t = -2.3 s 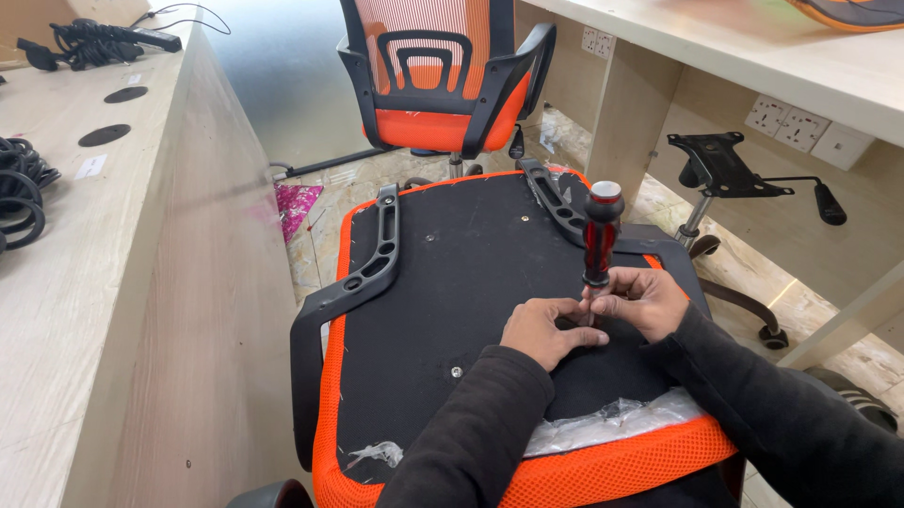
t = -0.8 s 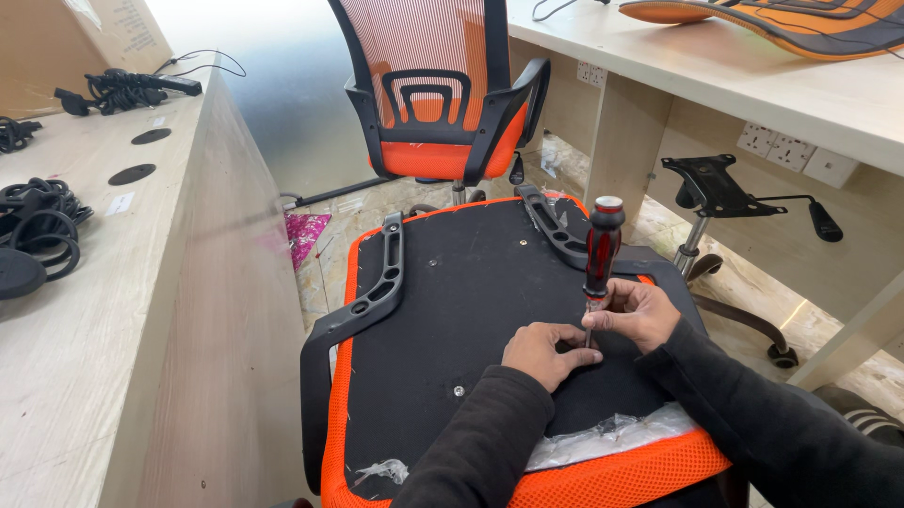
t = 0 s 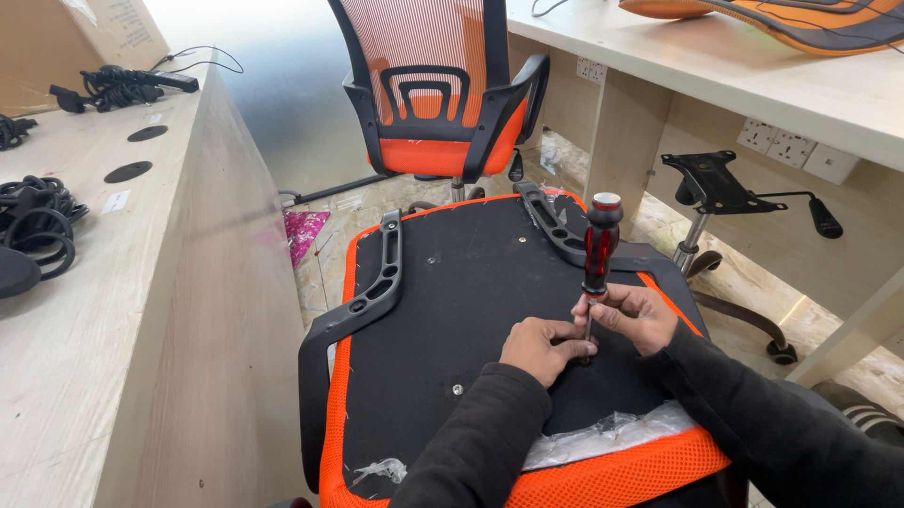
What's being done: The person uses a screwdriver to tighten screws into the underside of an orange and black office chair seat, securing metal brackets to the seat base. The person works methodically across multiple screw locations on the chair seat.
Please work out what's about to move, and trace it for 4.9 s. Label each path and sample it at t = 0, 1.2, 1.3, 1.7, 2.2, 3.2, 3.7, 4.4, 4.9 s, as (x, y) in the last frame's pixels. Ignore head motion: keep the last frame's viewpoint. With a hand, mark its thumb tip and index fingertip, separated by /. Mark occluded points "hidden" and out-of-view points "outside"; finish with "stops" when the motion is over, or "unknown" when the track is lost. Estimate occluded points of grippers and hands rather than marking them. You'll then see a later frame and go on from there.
red and black screwdriver: (597, 262) (602, 274) (599, 270) (601, 280) (603, 270) (602, 263) (610, 254) (604, 246) (612, 250)
left hand: (593, 347)/(592, 341) (595, 356)/(589, 339) (591, 352)/(592, 338) (591, 354)/(589, 334) (588, 350)/(591, 326) (595, 346)/(594, 326) (599, 345)/(594, 322) (597, 346)/(596, 333) (594, 345)/(592, 331)

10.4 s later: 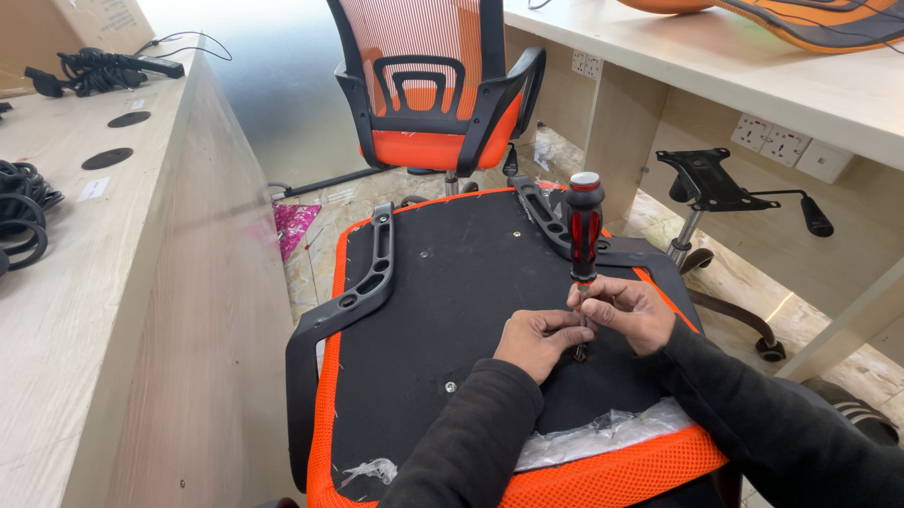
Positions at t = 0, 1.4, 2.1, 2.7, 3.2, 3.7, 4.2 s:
red and black screwdriver: (583, 247) (603, 238) (609, 236) (613, 232) (540, 285) (523, 338) (517, 332)
left hand: (587, 332)/(590, 323) (591, 326)/(601, 315) (590, 336)/(598, 319) (596, 365)/(588, 345) (597, 357)/(583, 337) (576, 330)/(559, 302) (554, 330)/(548, 317)
right hand: (590, 306)/(576, 306) (595, 298)/(584, 305) (599, 295)/(584, 301) (597, 294)/(591, 301) (595, 308)/(579, 302) (581, 324)/(569, 316) (576, 358)/(576, 345)

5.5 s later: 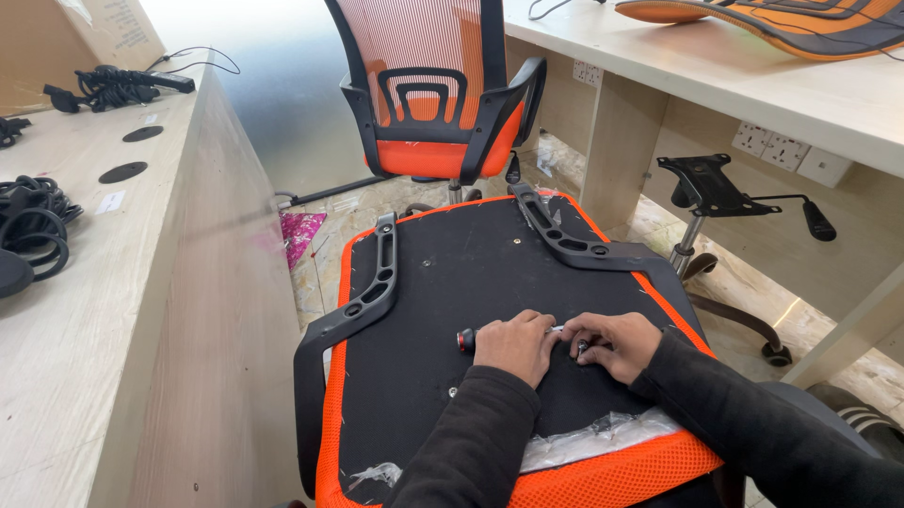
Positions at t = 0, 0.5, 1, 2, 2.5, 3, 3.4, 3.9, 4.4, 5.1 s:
red and black screwdriver: (520, 334) (519, 332) (518, 332) (514, 329) (505, 327) (502, 309) (534, 258) (541, 252) (511, 309) (508, 309)
dark metal bolt: (582, 349) (581, 345) (580, 345) (559, 369) (569, 365) (569, 365) hidden hidden hidden (547, 325)
left hand: (554, 334)/(548, 320) (555, 334)/(547, 320) (552, 332)/(548, 320) (548, 326)/(540, 320) (538, 322)/(532, 313) (496, 295)/(494, 297) (618, 393)/(590, 368) (577, 353)/(564, 345) (537, 326)/(535, 310) (550, 334)/(509, 260)
right hand: (586, 355)/(565, 333) (578, 361)/(562, 334) (582, 354)/(560, 335) (569, 379)/(556, 363) (560, 329)/(543, 297) (538, 313)/(533, 309) (568, 281)/(558, 288) (572, 288)/(561, 290) (561, 323)/(551, 306) (569, 346)/(556, 324)

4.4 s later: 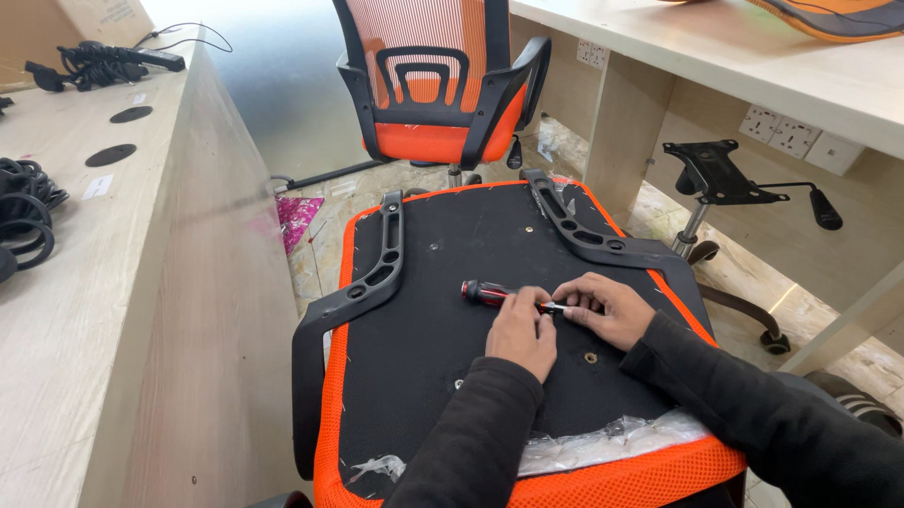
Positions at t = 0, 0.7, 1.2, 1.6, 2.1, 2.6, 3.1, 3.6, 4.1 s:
dark metal bolt: hidden (557, 318) (580, 325) (596, 338) (595, 345) stops
left hand: (545, 318)/(544, 301) (559, 326)/(518, 248) (577, 339)/(554, 254) (570, 349)/(577, 324) (560, 344)/(574, 338) (564, 338)/(572, 333) (536, 347)/(543, 313) (532, 329)/(531, 289) (540, 323)/(541, 288)
right hand: (569, 314)/(559, 296) (578, 339)/(565, 315) (586, 336)/(575, 315) (606, 341)/(591, 322) (600, 355)/(584, 331) (592, 368)/(584, 342) (588, 366)/(590, 355) stops

